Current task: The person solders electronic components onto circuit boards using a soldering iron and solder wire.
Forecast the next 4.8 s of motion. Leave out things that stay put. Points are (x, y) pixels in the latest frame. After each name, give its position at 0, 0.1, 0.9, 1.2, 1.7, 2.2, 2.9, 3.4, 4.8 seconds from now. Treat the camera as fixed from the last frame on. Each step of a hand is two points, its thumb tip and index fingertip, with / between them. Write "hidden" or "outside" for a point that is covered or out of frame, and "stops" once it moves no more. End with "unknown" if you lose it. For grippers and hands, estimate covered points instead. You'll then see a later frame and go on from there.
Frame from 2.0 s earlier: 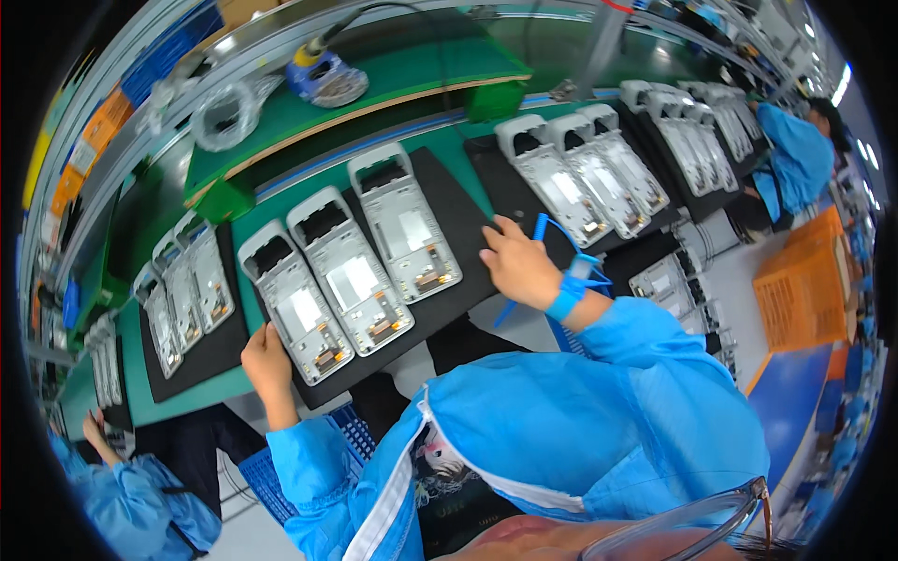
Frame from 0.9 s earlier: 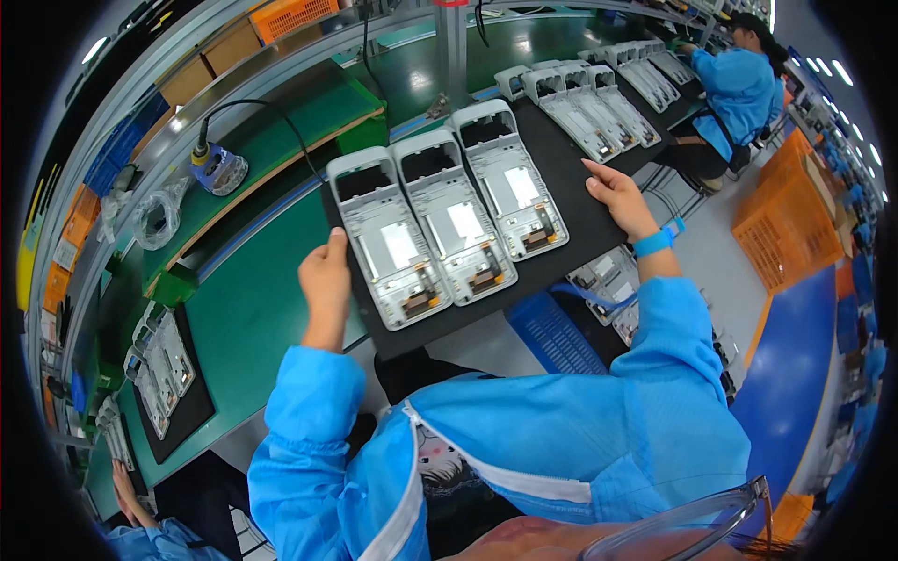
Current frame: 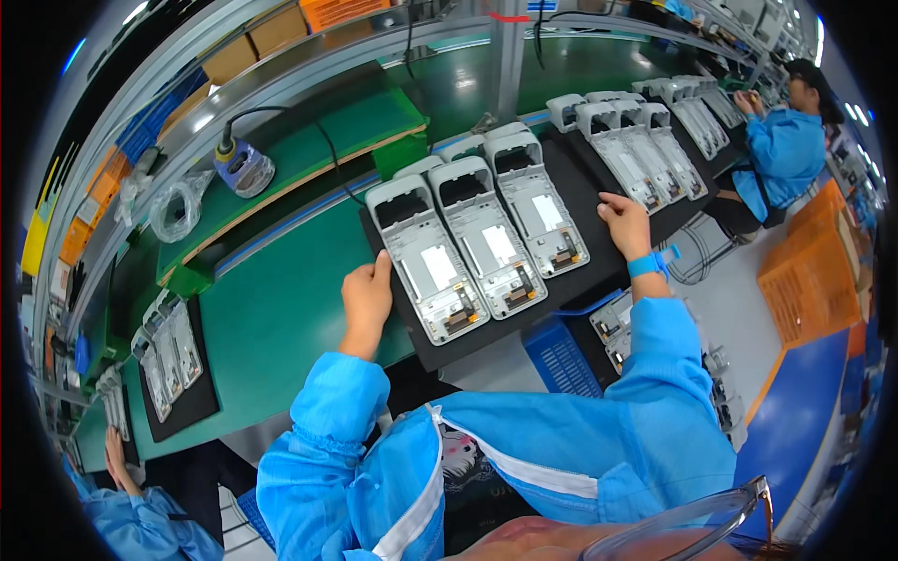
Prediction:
black foam tray with three gray housings: (491, 245) (490, 237) (513, 240) stops
black foam tray with three gray housings: (173, 365) (173, 365) (173, 365) (173, 365) (181, 404) (264, 378) (254, 371) (245, 370) (258, 373)
soldering iron with black handle: (227, 135) (227, 135) (227, 135) (227, 135) (227, 135) (227, 135) (227, 135) (227, 135) (295, 300)
left hand: (384, 253)/(384, 281) (387, 246)/(386, 272) (194, 357)/(205, 364) (143, 424)/(148, 429) (154, 435)/(156, 442) (215, 429)/(213, 439) (215, 394)/(218, 393) (206, 398)/(210, 397) (207, 429)/(209, 423)
right hand: (601, 206)/(603, 194) (603, 201)/(603, 191) (292, 459)/(289, 456) (202, 427)/(210, 420) (206, 436)/(209, 422) (339, 390)/(339, 361) (304, 367)/(289, 344) (180, 258)/(188, 249) (237, 310)/(248, 317)

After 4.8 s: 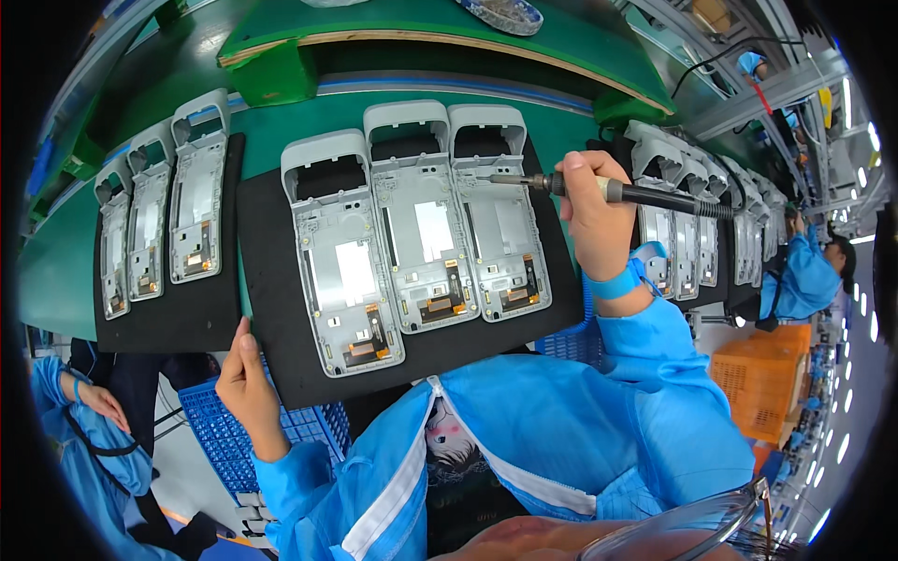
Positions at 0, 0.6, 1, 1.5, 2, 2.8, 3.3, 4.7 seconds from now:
black foam tray with three gray housings: (418, 252) (415, 239) (416, 231) (420, 233) (398, 249) (392, 253) (388, 254) (362, 270)
soldering iron with black handle: (606, 189) (576, 189) (574, 193) (576, 196) (527, 194) (502, 182) (508, 181) (416, 205)
left hand: (247, 338)/(245, 322) (258, 291)/(248, 286) (253, 273)/(252, 282) (259, 273)/(256, 284) (254, 281)/(253, 284) (256, 286)/(251, 287) (254, 287)/(250, 289) (251, 293)/(243, 296)
right hand: (570, 158)/(562, 177) (533, 153)/(529, 165) (526, 162)/(526, 167) (527, 164)/(528, 169) (448, 170)/(453, 173) (428, 157)/(433, 166) (430, 159)/(435, 166) (332, 203)/(341, 203)

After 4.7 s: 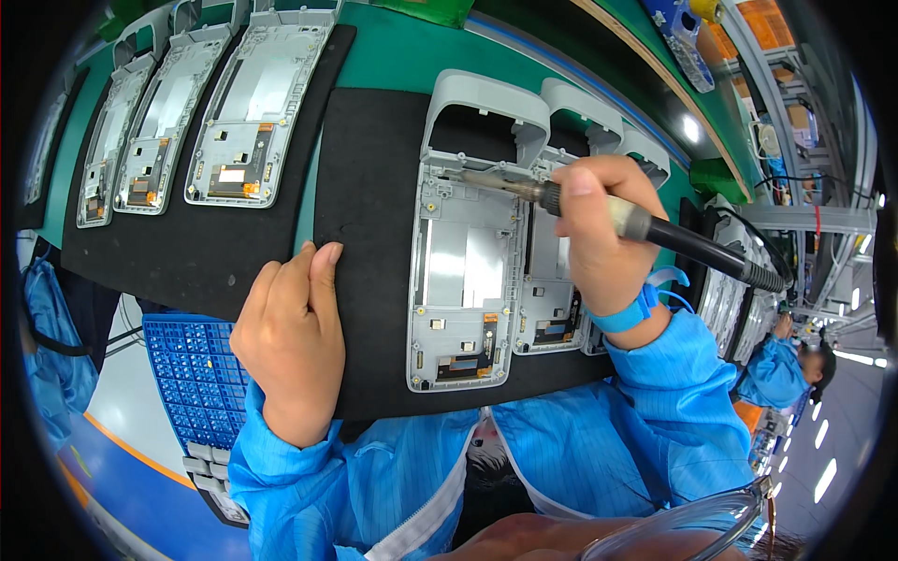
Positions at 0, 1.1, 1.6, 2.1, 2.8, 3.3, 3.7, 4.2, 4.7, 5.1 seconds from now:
black foam tray with three gray housings: (502, 264) (733, 342) (798, 399) (772, 384) (779, 353) (769, 346) (765, 343) (759, 329) stops
soldering iron with black handle: (620, 219) (737, 279) (790, 315) (788, 368) (784, 343) (824, 309) (857, 291) hidden hidden hidden
left hand: (332, 254)/(313, 256) (370, 230)/(360, 301) (658, 325)/(603, 319) (738, 334)/(713, 349) (745, 317)/(722, 316) (727, 316)/(710, 314) (724, 314)/(705, 315) (718, 308)/(698, 310) (718, 307)/(696, 310) (716, 302)/(700, 303)
right hand: (578, 184)/(575, 185) (749, 270)/(722, 267) (803, 303)/(783, 300) (799, 355)/(788, 343) (794, 335)/(785, 309) (835, 302)/(828, 275) (870, 283)/(873, 251) unknown

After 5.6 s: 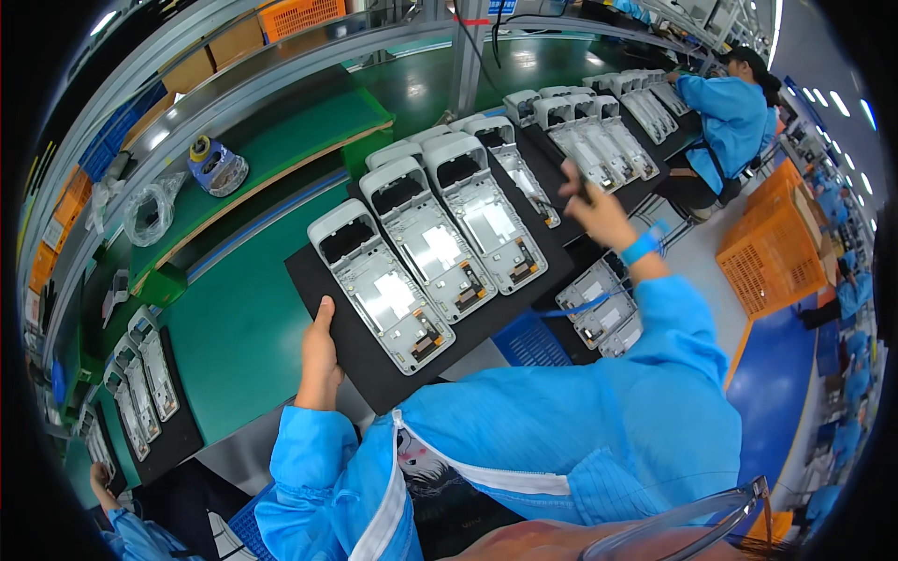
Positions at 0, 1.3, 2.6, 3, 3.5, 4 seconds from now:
black foam tray with three gray housings: (428, 259) (491, 221) (503, 260) stops
black foam tray with three gray housings: (144, 390) (144, 390) (144, 390) (144, 390) (178, 407) (176, 409)
soldering iron with black handle: (581, 185) (618, 146) (93, 393) (325, 410) (236, 414) (234, 415)
left hand: (327, 300)/(348, 304) (388, 233)/(393, 257) (284, 280)/(288, 305) (256, 418)/(275, 418) (144, 464)/(149, 466) (147, 447)/(149, 453)
right hand: (577, 200)/(569, 174) (599, 141)/(601, 157) (84, 437)/(115, 430) (296, 385)/(302, 403) (220, 413)/(223, 410) (212, 411)/(217, 404)

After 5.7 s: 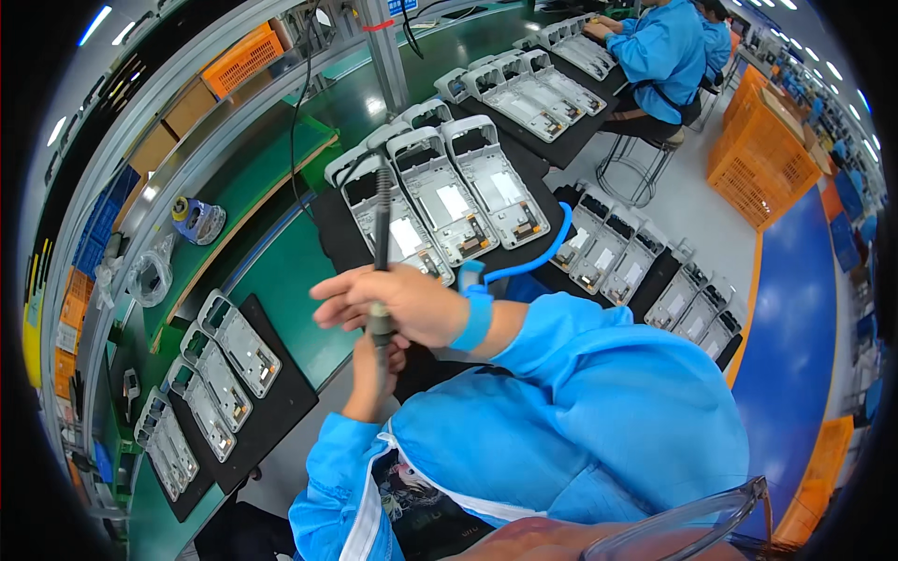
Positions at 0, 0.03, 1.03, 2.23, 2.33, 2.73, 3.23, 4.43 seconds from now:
black foam tray with three gray housings: (438, 208) (440, 205) (480, 196) stops
black foam tray with three gray housings: (234, 379) (234, 379) (234, 379) (235, 426) (238, 427) (238, 430) (213, 421) (225, 392)
soldering iron with black handle: (380, 306) (395, 296) (410, 315) (286, 351) (288, 353) (293, 355) (289, 351) (302, 304)
left hand: (377, 319)/(389, 328) (381, 316)/(397, 326) (357, 303)/(368, 317) (220, 449)/(220, 448) (223, 450)/(221, 449) (220, 460)/(216, 466) (223, 485)/(229, 495) (218, 428)/(218, 429)
right hand: (349, 293)/(319, 291) (368, 287)/(337, 285) (382, 327)/(361, 331) (278, 345)/(277, 335) (280, 349)/(278, 338) (289, 349)/(284, 341) (281, 346)/(286, 335) (288, 306)/(298, 287)

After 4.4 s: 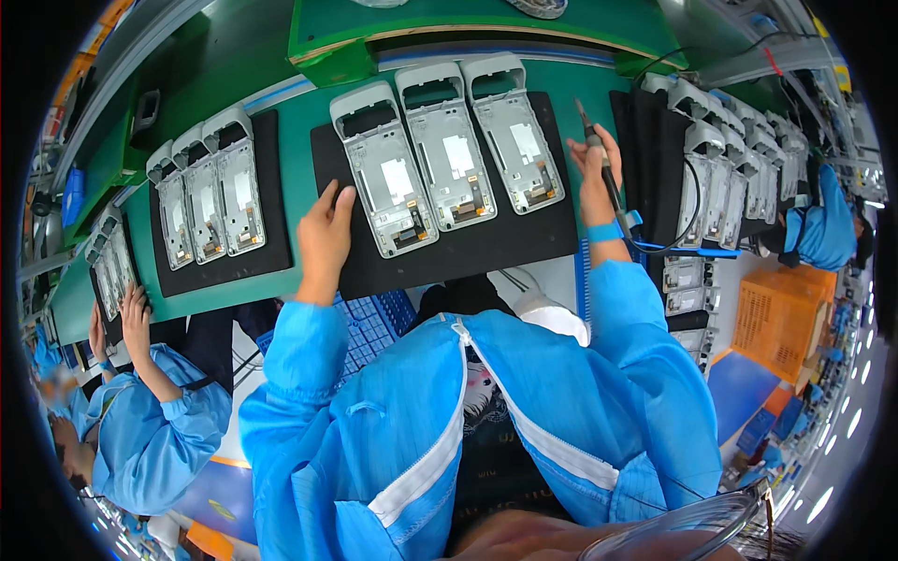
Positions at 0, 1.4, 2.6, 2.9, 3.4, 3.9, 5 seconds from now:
black foam tray with three gray housings: (446, 171) (452, 135) (456, 150) (464, 154) (439, 152) (438, 137) (436, 140)
soldering iron with black handle: (599, 154) (579, 133) (779, 206) (697, 218) (564, 143) (549, 126) (546, 125)
left hand: (353, 192)/(335, 186) (329, 145)/(327, 142) (328, 144)/(325, 142) (334, 151)/(330, 149) stops
right hand: (594, 148)/(594, 129) (549, 107)/(544, 117) (781, 188)/(776, 199) (697, 197)/(685, 206) (536, 123)/(539, 131) (527, 112)/(530, 115) (525, 107)/(532, 119)

